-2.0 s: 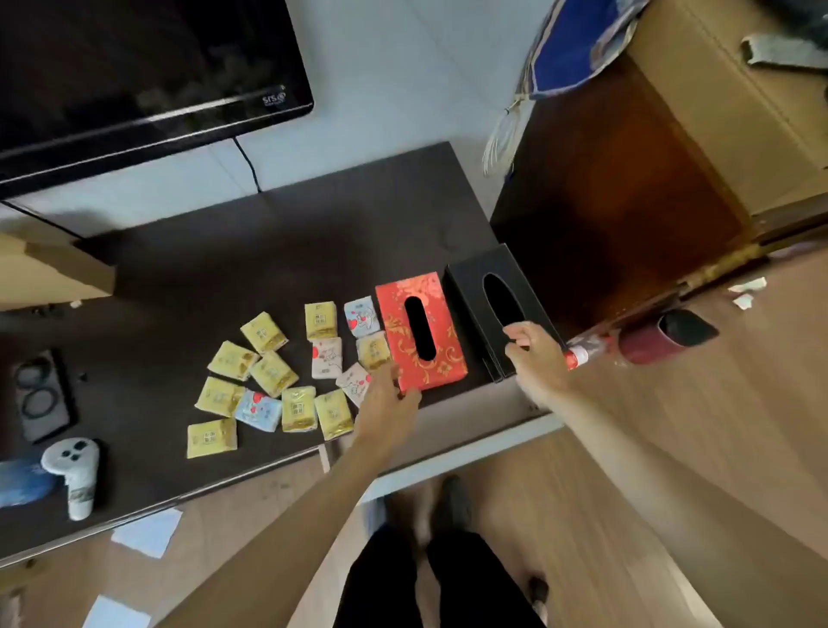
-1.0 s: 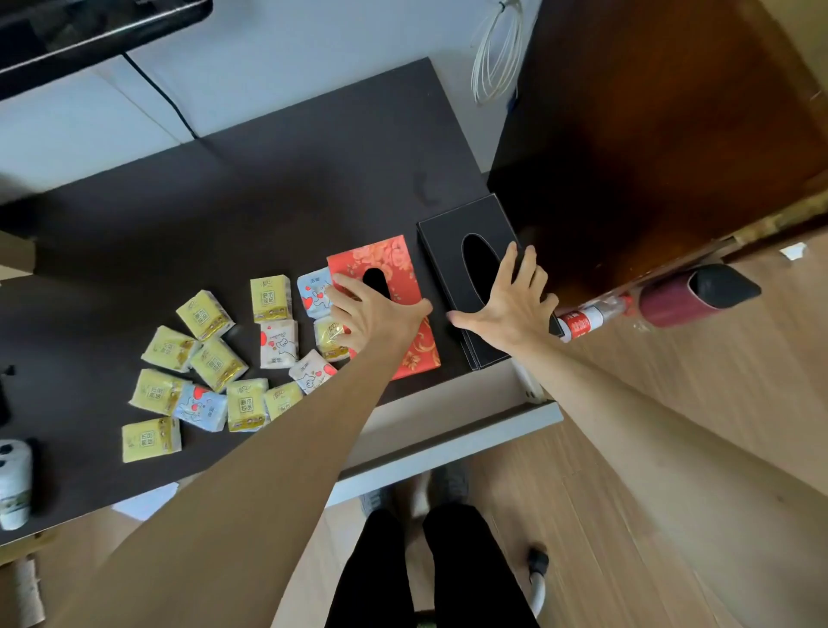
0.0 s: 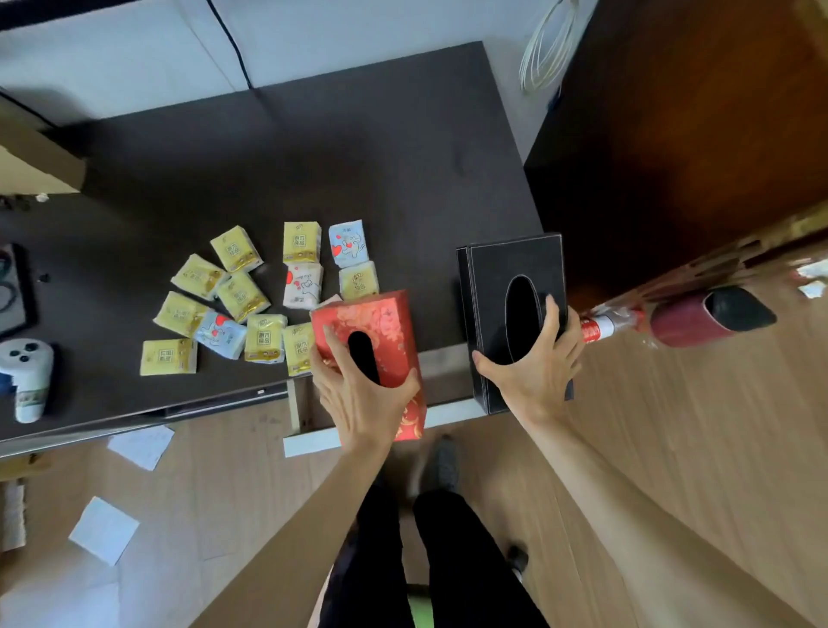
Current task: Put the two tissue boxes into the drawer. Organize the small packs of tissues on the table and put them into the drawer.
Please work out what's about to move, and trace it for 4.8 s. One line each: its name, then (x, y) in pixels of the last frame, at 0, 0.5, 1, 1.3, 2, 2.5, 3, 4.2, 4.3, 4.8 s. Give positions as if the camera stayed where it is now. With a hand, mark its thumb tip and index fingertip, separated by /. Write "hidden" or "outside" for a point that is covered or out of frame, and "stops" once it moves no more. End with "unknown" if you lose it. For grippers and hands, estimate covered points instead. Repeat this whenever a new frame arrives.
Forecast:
red floral tissue box: (370, 363) (376, 381) (389, 441) (398, 450) (413, 433) (424, 439) (447, 444) (444, 459) stops
black tissue box: (517, 319) (503, 335) (518, 405) (516, 414) (510, 408) stops
yellow tissue pack: (235, 250) (235, 250) (235, 250) (235, 250) (235, 250) (235, 250) (235, 250) (231, 246) (232, 246) (301, 288)
yellow tissue pack: (198, 276) (198, 276) (198, 276) (198, 276) (198, 276) (198, 276) (198, 276) (201, 277) (201, 277) (164, 273)
left hand: (417, 368)/(325, 326) (424, 384)/(339, 344) (438, 454)/(358, 401) (441, 452)/(364, 409) (448, 432)/(380, 399) (437, 431)/(381, 393) (435, 433)/(405, 401) (203, 277)/(180, 263) (205, 280)/(187, 267) (176, 272)/(160, 255)
right hand: (476, 353)/(549, 300) (459, 367)/(527, 320) (475, 442)/(546, 390) (475, 454)/(545, 400) (474, 442)/(532, 403) (481, 446)/(535, 412) (506, 437)/(508, 416) (225, 255)/(246, 238) (224, 258)/(246, 245) (285, 304)/(296, 284)

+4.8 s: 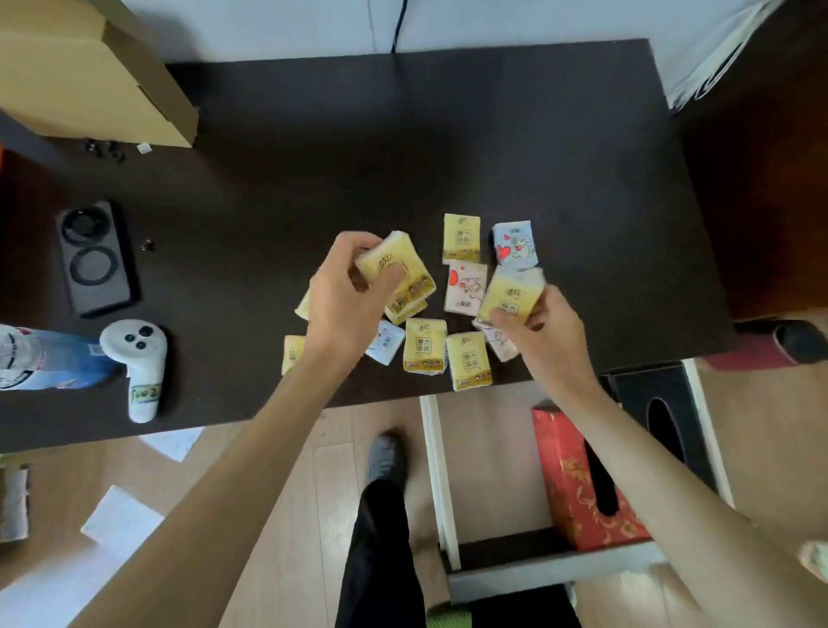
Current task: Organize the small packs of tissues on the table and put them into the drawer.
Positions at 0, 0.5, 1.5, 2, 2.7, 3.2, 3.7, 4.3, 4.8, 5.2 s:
yellow tissue pack: (511, 297) (571, 449) (507, 423) (510, 423) (500, 404) (509, 421) (504, 412) stops
yellow tissue pack: (395, 268) (504, 462) (468, 429) (475, 420) (475, 403) (478, 422) (480, 417) stops
yellow tissue pack: (408, 306) (408, 306) (408, 306) (408, 306) (408, 306) (408, 306) (408, 306) (408, 306) (408, 276) (436, 307)
yellow tissue pack: (468, 360) (468, 360) (468, 360) (468, 360) (468, 360) (468, 360) (468, 360) (468, 360) (470, 361) (504, 392)
left hand: (398, 267)/(383, 244) (500, 460)/(506, 438) (483, 431)/(473, 408) (478, 444)/(471, 410) (477, 424)/(470, 392) (473, 439)/(472, 408) (478, 431)/(479, 402) (425, 362)/(426, 338) (432, 303)/(402, 247) (464, 334)/(434, 278)
right hand: (493, 313)/(511, 292) (562, 465)/(565, 425) (495, 430)/(516, 415) (513, 442)/(518, 418) (504, 422)/(505, 402) (509, 436)/(515, 418) (506, 423)/(502, 407) (477, 404)/(471, 352) (475, 390)/(467, 345) (502, 425)/(507, 394)

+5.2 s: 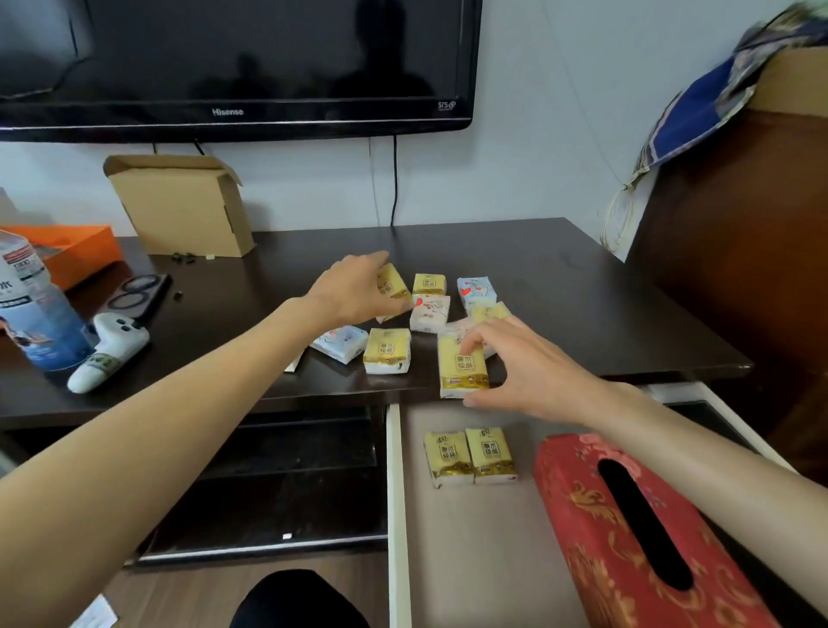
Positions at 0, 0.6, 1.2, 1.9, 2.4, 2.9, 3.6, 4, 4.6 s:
yellow tissue pack: (392, 290) (474, 515) (467, 523) (469, 511) (459, 504) stops
yellow tissue pack: (462, 363) (513, 487) (510, 513) (507, 503) stops
yellow tissue pack: (295, 360) (295, 360) (295, 360) (295, 360) (295, 360) (270, 348) (410, 397) (477, 562) (480, 583)
yellow tissue pack: (430, 285) (430, 285) (430, 285) (430, 285) (430, 285) (424, 282) (466, 326) (541, 484) (543, 568)
left hand: (415, 303)/(391, 268) (492, 554)/(470, 497) (479, 564)/(470, 499) (479, 538)/(475, 496) (345, 327)/(346, 320) (287, 360)/(265, 330) (422, 439)/(405, 378) (484, 611)/(486, 520) (489, 624)/(493, 529)
right hand: (463, 399)/(462, 352) (531, 524)/(530, 488) (513, 544)/(524, 506) (500, 531)/(515, 503) (458, 299)/(451, 310) (408, 296)/(424, 271) (430, 360)/(455, 311) (543, 540)/(511, 452) outside/(523, 533)

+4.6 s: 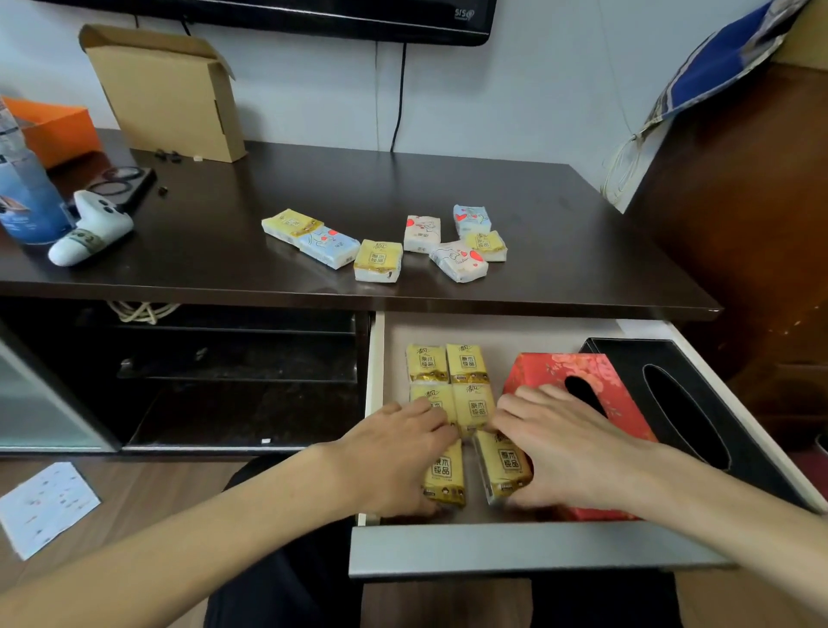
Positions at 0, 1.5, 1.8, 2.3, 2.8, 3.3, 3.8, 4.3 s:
yellow tissue pack: (502, 464) (484, 465) stops
yellow tissue pack: (291, 225) (291, 225) (294, 224) (300, 222) (292, 226) (299, 205) (433, 357) (434, 351)
yellow tissue pack: (379, 260) (379, 260) (379, 260) (377, 257) (383, 261) (429, 266) (493, 350) (484, 350)
left hand: (448, 498)/(461, 426) (416, 257)/(415, 238) (324, 206)/(320, 188) (307, 222)/(282, 219) (303, 238)/(275, 221) (308, 227)/(287, 187) (435, 385)/(437, 344) (432, 369)/(434, 331)
right hand: (489, 504)/(488, 431) (482, 235)/(476, 243) (445, 224)/(435, 214) (362, 269)/(367, 247) (376, 280)/(375, 246) (419, 291)/(427, 264) (475, 369)/(480, 340) (466, 367)/(471, 336)

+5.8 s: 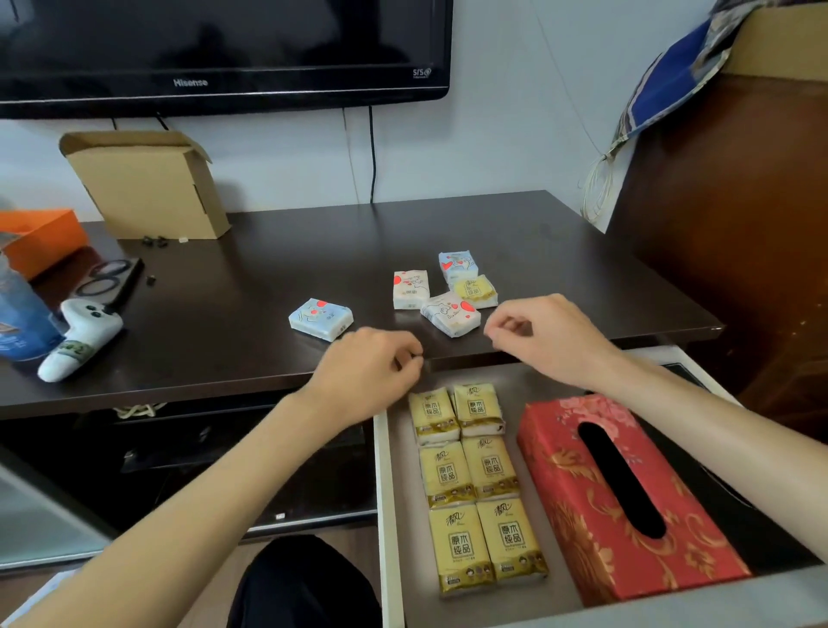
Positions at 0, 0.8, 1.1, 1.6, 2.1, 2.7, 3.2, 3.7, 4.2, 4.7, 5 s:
pink cartoon tissue pack: (410, 289) (412, 291) (405, 292) (407, 305) (445, 434) (455, 475) (456, 472) (448, 466) stops
yellow tissue pack: (475, 290) (480, 292) (484, 295) (488, 300) (519, 357) (507, 447) (502, 456) (496, 462) stops
blue cartoon tissue pack: (321, 319) (321, 319) (321, 319) (321, 319) (321, 319) (321, 319) (321, 319) (321, 319) (333, 316) (361, 326) (414, 400)
pink cartoon tissue pack: (450, 313) (450, 313) (450, 313) (450, 313) (450, 313) (450, 313) (450, 313) (450, 313) (442, 315) (445, 324) (480, 375)
left hand: (419, 356)/(423, 353) (412, 308)/(414, 274) (407, 309)/(405, 269) (415, 330)/(410, 280) (456, 472)/(450, 414) (459, 502)/(456, 450) (469, 500)/(460, 441) (430, 407)/(425, 381) (359, 319)/(330, 294) (376, 334)/(363, 304) (442, 430)/(426, 358)
right hand: (493, 332)/(490, 342) (482, 305)/(477, 294) (498, 304)/(478, 290) (487, 319)/(485, 291) (511, 389)/(515, 347) (504, 476)/(491, 423) (496, 482)/(482, 427) (469, 396)/(480, 385) (448, 346)/(431, 309) (445, 344)/(442, 312) (482, 410)/(471, 353)

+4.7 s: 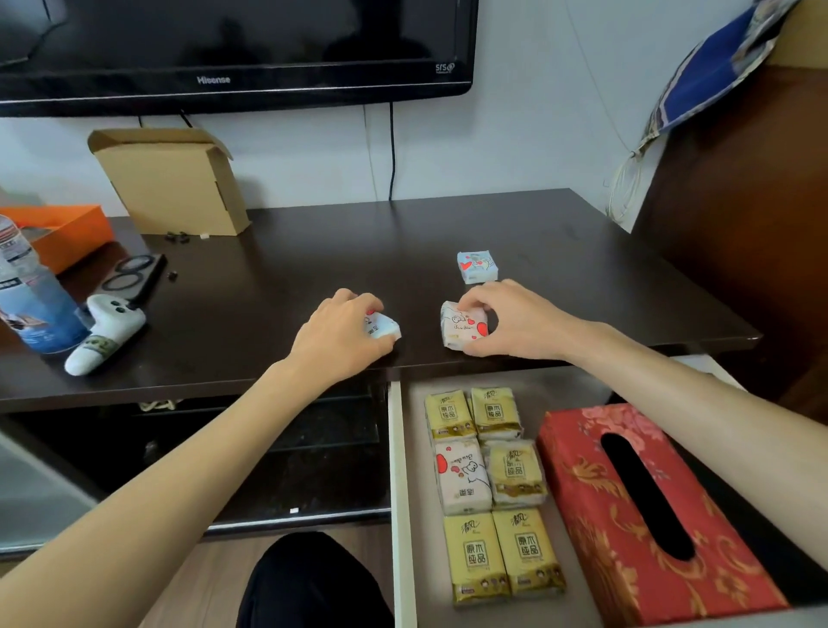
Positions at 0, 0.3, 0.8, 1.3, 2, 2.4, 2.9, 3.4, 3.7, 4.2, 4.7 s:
blue cartoon tissue pack: (378, 328) (431, 406) (488, 552) (489, 561) (488, 557) (480, 552) stops
pink cartoon tissue pack: (463, 326) (500, 382) (548, 504) (543, 540) (537, 546) stops
blue cartoon tissue pack: (477, 267) (477, 267) (477, 267) (477, 267) (477, 267) (477, 267) (473, 266) (514, 323) (540, 428) (514, 463) (518, 474)
left hand: (393, 335)/(381, 305) (460, 438)/(445, 363) (512, 600)/(510, 502) (509, 590)/(515, 501) (513, 592)/(515, 499) (468, 394)/(468, 401) (450, 359)/(454, 361) (472, 433)/(463, 411) (471, 457)/(464, 425) (474, 456)/(467, 425) (489, 464)/(485, 438)
right hand: (463, 347)/(461, 314) (502, 418)/(491, 359) (553, 554)/(520, 457) (546, 587)/(513, 487) (536, 595)/(511, 494) (539, 362)/(537, 375) (468, 283)/(472, 248) (499, 342)/(512, 316) (523, 458)/(530, 415) (501, 496)/(509, 446) (535, 473)/(525, 448)

